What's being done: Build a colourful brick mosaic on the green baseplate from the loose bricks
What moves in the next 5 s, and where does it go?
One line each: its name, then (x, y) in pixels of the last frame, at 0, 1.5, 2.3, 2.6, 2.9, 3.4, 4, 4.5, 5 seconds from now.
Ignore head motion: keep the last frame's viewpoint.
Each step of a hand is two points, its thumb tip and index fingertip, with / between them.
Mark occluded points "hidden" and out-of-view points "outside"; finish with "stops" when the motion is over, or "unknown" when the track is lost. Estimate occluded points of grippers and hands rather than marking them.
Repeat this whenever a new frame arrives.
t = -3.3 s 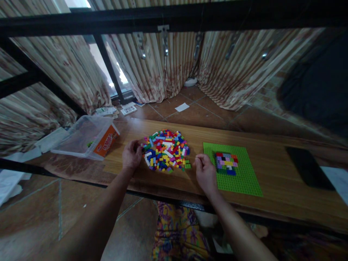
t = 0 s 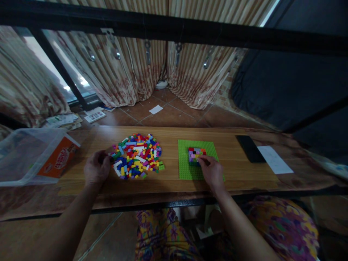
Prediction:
lime green brick: (162, 167) (162, 167) (162, 167) (162, 168) (161, 169) (175, 175) (171, 175) (159, 171) (159, 170)
right hand: (199, 158)/(199, 157) (200, 161)/(198, 154) (181, 146)/(181, 141) (164, 169)/(160, 166) (163, 171)/(160, 170) (178, 178)/(174, 173) (171, 178)/(170, 174) (163, 165)/(160, 164) (158, 156)/(158, 150)

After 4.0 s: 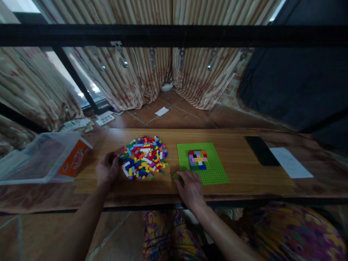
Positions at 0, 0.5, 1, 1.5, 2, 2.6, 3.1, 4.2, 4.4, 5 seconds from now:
lime green brick: (176, 176) (165, 172) stops
small dark blue brick: hidden hidden hidden (164, 153) (165, 158) (221, 169) (214, 160) (205, 158) stops
right hand: (177, 179)/(175, 175) (169, 167)/(165, 165) (163, 157)/(164, 151) (166, 158)/(163, 155) (167, 161)/(163, 160) (223, 168)/(222, 165) (214, 160)/(214, 159) (202, 158)/(206, 158) (202, 158)/(206, 158) (189, 184)/(189, 188)

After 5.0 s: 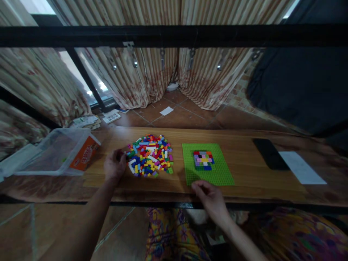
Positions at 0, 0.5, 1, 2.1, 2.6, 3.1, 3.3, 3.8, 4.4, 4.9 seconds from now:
blue brick: hidden hidden (137, 162) (134, 164) (153, 165) (183, 167) (196, 171) (197, 161) stops
right hand: (196, 184)/(195, 188) (167, 173)/(164, 175) (155, 167)/(152, 169) (133, 167)/(136, 163) (150, 168)/(152, 166) (184, 170)/(181, 163) (196, 174)/(193, 167) (199, 163)/(196, 158) (199, 163)/(197, 159) (199, 163)/(196, 161)

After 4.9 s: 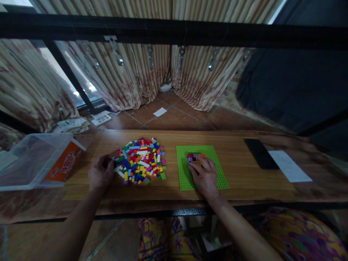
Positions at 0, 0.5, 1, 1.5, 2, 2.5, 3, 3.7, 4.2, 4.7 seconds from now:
lime green brick: (163, 175) (163, 175) (163, 175) (163, 175) (163, 175) (163, 175) (163, 175) (183, 178) (195, 166) (195, 166)
right hand: (191, 167)/(189, 164) (193, 167)/(190, 164) (192, 167)/(190, 165) (189, 202)/(182, 196) (200, 184)/(197, 176) (192, 196)/(187, 189) (168, 185)/(168, 177) (186, 180)/(182, 175) (199, 168)/(194, 164) (199, 168)/(193, 165)

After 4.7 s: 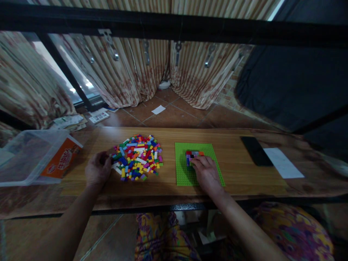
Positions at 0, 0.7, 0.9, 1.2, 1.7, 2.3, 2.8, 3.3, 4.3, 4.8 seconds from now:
small purple brick: (143, 177) (143, 177) (143, 177) (143, 177) (143, 177) (143, 177) (143, 177) (143, 178) (162, 173) (160, 175)
right hand: (195, 165)/(190, 162) (196, 172)/(193, 163) (196, 172)/(193, 163) (199, 174)/(192, 163) (202, 176)/(194, 164) (170, 198)/(164, 193) (162, 184)/(158, 181) (142, 180)/(142, 179) (162, 167)/(161, 168) (159, 173)/(161, 169)

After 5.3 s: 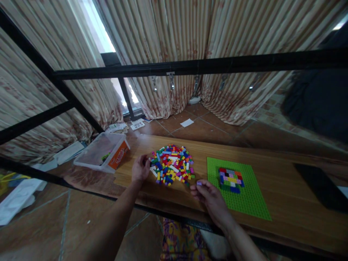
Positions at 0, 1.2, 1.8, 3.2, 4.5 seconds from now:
small purple brick: (200, 184) (198, 178) (197, 175) hidden hidden
small blue brick: hidden hidden hidden (185, 159) (198, 183)
right hand: (198, 185)/(197, 185) (197, 180)/(194, 180) (199, 176)/(195, 175) (187, 159)/(182, 154) (197, 186)/(196, 181)

